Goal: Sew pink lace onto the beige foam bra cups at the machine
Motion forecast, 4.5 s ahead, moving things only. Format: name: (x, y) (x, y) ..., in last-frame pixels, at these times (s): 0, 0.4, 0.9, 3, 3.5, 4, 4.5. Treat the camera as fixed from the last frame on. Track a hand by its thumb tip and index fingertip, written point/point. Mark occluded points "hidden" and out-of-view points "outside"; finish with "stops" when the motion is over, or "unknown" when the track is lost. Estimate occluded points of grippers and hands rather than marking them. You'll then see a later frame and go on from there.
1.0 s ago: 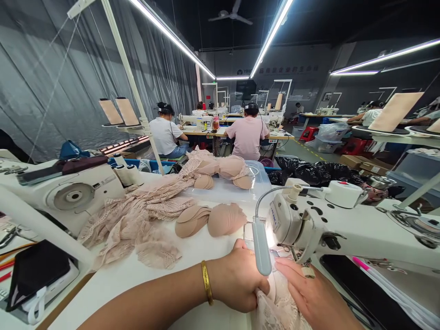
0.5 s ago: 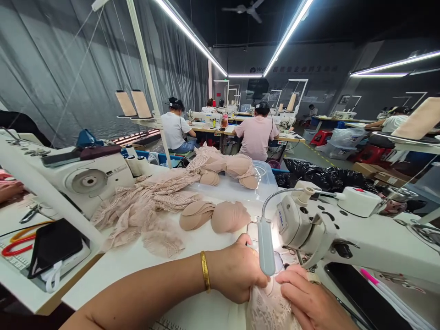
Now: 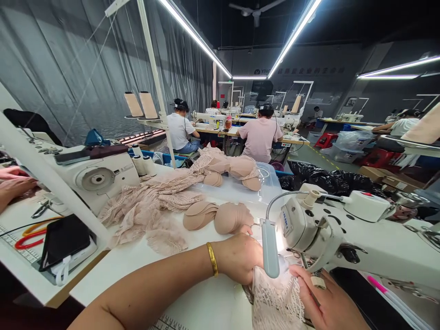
beige foam bra cup with pink lace: (276, 295) (277, 295) (275, 297) (239, 325) (235, 319) stops
black metal thread snips: (331, 302) (313, 290) (313, 292) hidden hidden (269, 319) (269, 317)
left hand: (254, 271)/(253, 270) (251, 268)/(257, 272) (249, 275)/(246, 274) (248, 291)/(253, 288) (246, 289)/(250, 286) stops
right hand: (300, 280)/(293, 280) (300, 278)/(291, 269) (302, 280)/(293, 276) unknown

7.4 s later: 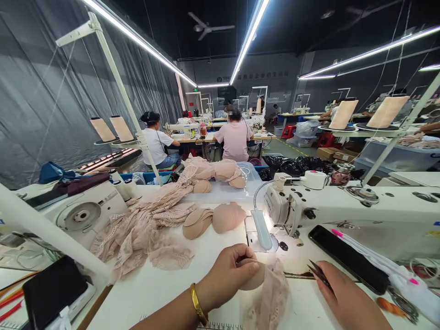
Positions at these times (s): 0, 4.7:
beige foam bra cup with pink lace: (263, 289) (262, 304)
black metal thread snips: (321, 277) (329, 291)
left hand: (262, 270)/(255, 269) (271, 273)/(254, 283)

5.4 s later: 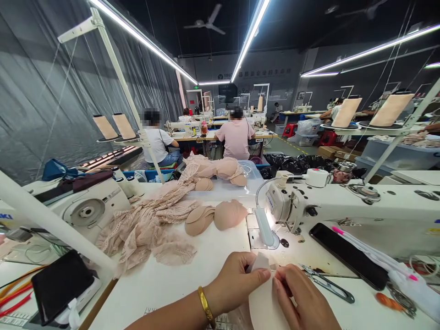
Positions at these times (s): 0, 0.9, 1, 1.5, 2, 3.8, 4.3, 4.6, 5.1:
beige foam bra cup with pink lace: (265, 300) (268, 303) (270, 303) (265, 310) (268, 290) (268, 302) (269, 307) stops
left hand: (276, 273)/(255, 278) (278, 279)/(258, 283) (278, 278)/(258, 282) (282, 299)/(260, 295) (275, 280)/(256, 256) (279, 284)/(273, 258) (277, 290)/(264, 284) (278, 280)/(267, 278) (275, 273)/(264, 273)
right hand: (276, 280)/(277, 291) (278, 280)/(278, 292) (278, 274)/(279, 288) (289, 276)/(290, 289) (280, 270)/(279, 285) unknown

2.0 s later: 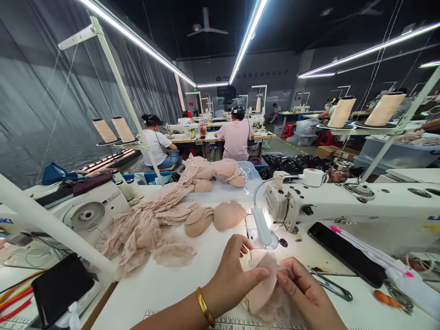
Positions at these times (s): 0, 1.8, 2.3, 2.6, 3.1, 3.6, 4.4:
beige foam bra cup with pink lace: (265, 290) (265, 301) (266, 307) (267, 309) (265, 307) (265, 315) (266, 307)
left hand: (272, 280)/(254, 257) (276, 283)/(270, 258) (274, 289)/(262, 284) (274, 279)/(264, 278) (271, 272)/(261, 273) (275, 293)/(266, 289) (272, 275)/(261, 274)

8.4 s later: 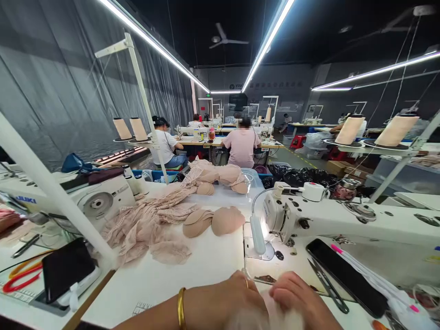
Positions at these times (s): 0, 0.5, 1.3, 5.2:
beige foam bra cup with pink lace: (267, 313) (272, 284) (275, 282) (268, 265)
left hand: outside (260, 300)/(258, 297) (279, 301)/(263, 283) (248, 265)/(254, 269)
right hand: (278, 303)/(271, 306) (279, 269)/(266, 270) (283, 267)/(265, 256) (277, 265)/(269, 260)

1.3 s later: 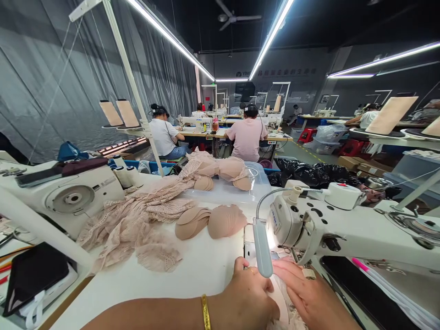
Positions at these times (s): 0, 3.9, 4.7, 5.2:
beige foam bra cup with pink lace: (280, 303) (271, 281) stops
black metal thread snips: (345, 303) hidden hidden (302, 276)
left hand: (285, 329)/(265, 303) (248, 278)/(254, 285) (249, 274)/(254, 274) (247, 273)/(254, 273)
right hand: (291, 282)/(268, 267) (283, 282)/(273, 273) (285, 278)/(273, 262) (290, 270)/(285, 257)

